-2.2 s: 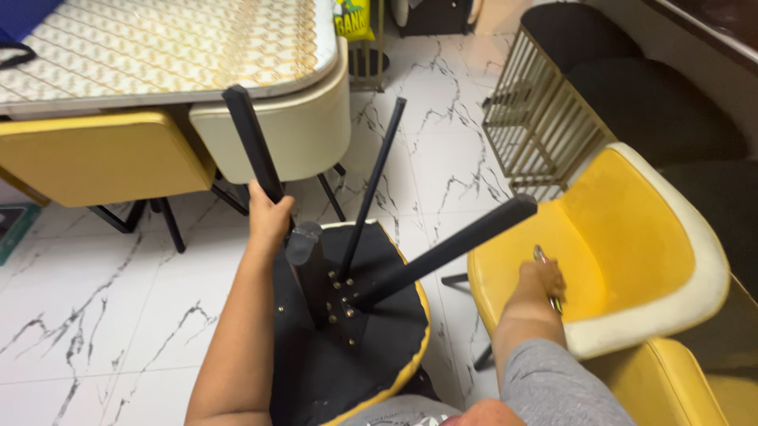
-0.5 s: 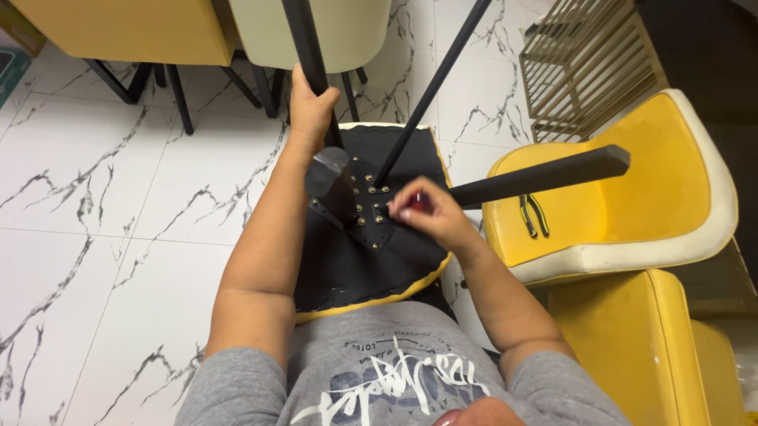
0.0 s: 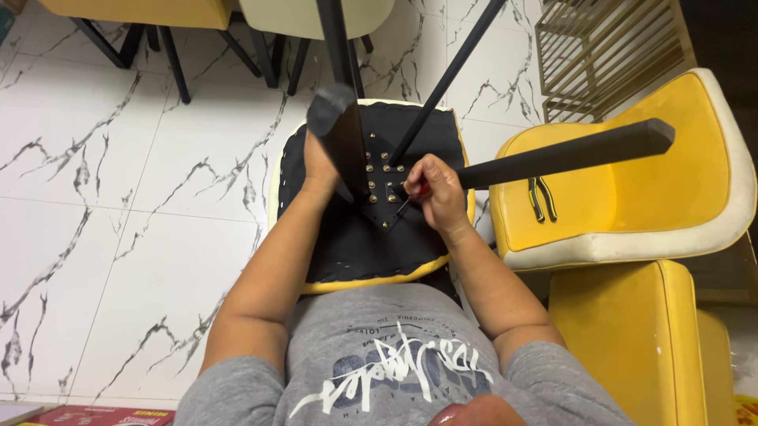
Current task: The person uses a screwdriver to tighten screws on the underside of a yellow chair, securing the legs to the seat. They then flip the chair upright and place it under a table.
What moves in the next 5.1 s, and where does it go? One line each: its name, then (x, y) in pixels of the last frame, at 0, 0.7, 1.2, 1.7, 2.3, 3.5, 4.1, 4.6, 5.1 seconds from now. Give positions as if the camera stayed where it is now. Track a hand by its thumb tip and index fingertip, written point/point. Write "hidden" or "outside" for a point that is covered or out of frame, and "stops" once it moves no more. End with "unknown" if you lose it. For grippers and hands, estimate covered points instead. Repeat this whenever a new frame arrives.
red-handled screwdriver: (413, 193) (406, 199) (399, 201) (397, 207) (402, 205) (404, 207) (401, 185) (389, 203) (398, 202)
left hand: (346, 128)/(336, 109) (359, 203)/(354, 197) (362, 212)/(358, 208) (363, 213)/(359, 210) (368, 218)/(371, 214) (393, 224)/(393, 221) (394, 222)/(394, 215) (396, 223)/(397, 218) (396, 229)/(401, 222)
right hand: (430, 159)/(418, 179) (422, 164)/(419, 186) (407, 166)/(408, 189) (395, 180)/(394, 200) (405, 168)/(404, 190) (391, 197)/(388, 201) (389, 167)/(387, 175) (375, 195)/(373, 198) (388, 204)/(384, 203)

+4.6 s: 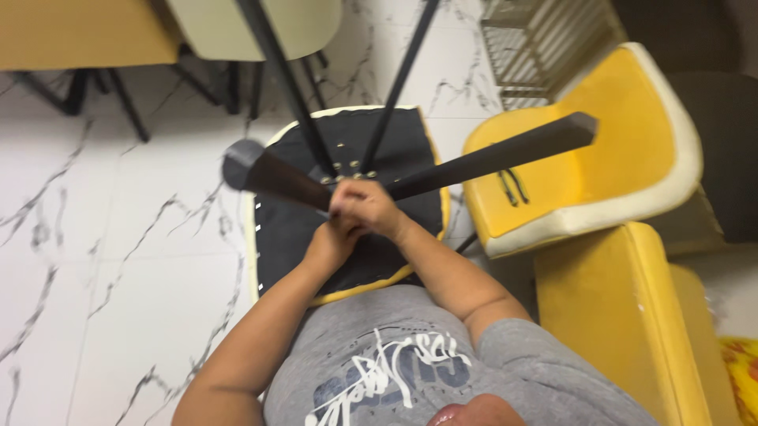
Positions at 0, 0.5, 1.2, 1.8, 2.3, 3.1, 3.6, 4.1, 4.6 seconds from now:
red-handled screwdriver: (352, 209) (360, 208) (361, 203) (362, 199) (359, 196) (360, 192) (357, 188) (357, 198) (353, 201)
right hand: (336, 204)/(335, 208) (350, 212)/(346, 211) (347, 172)/(344, 183) (350, 164)/(342, 173) (353, 154)/(350, 172) (347, 172)/(347, 155) (335, 176)/(337, 162) (336, 168)/(332, 166) (335, 175)/(326, 181)

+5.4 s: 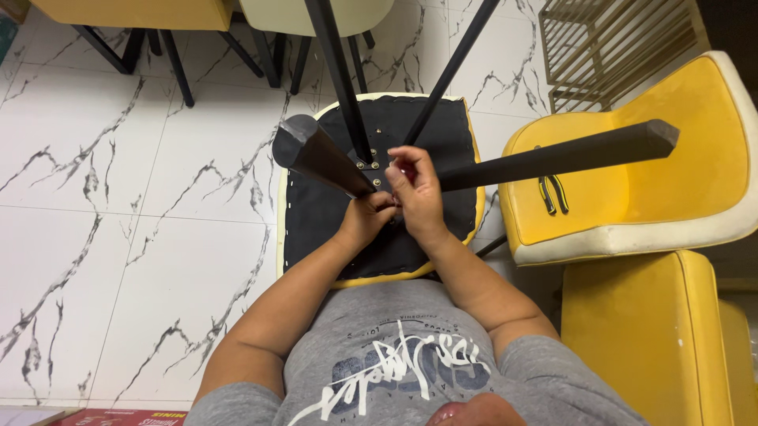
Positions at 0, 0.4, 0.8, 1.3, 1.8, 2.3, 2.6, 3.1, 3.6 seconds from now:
right hand: (394, 172)/(394, 161) (389, 160)/(375, 161) (386, 167)/(378, 173) (395, 163)/(384, 167) (392, 171)/(396, 164) (390, 178)/(398, 160) (390, 170)/(384, 162) (391, 165)/(393, 156) (391, 162)/(393, 154)

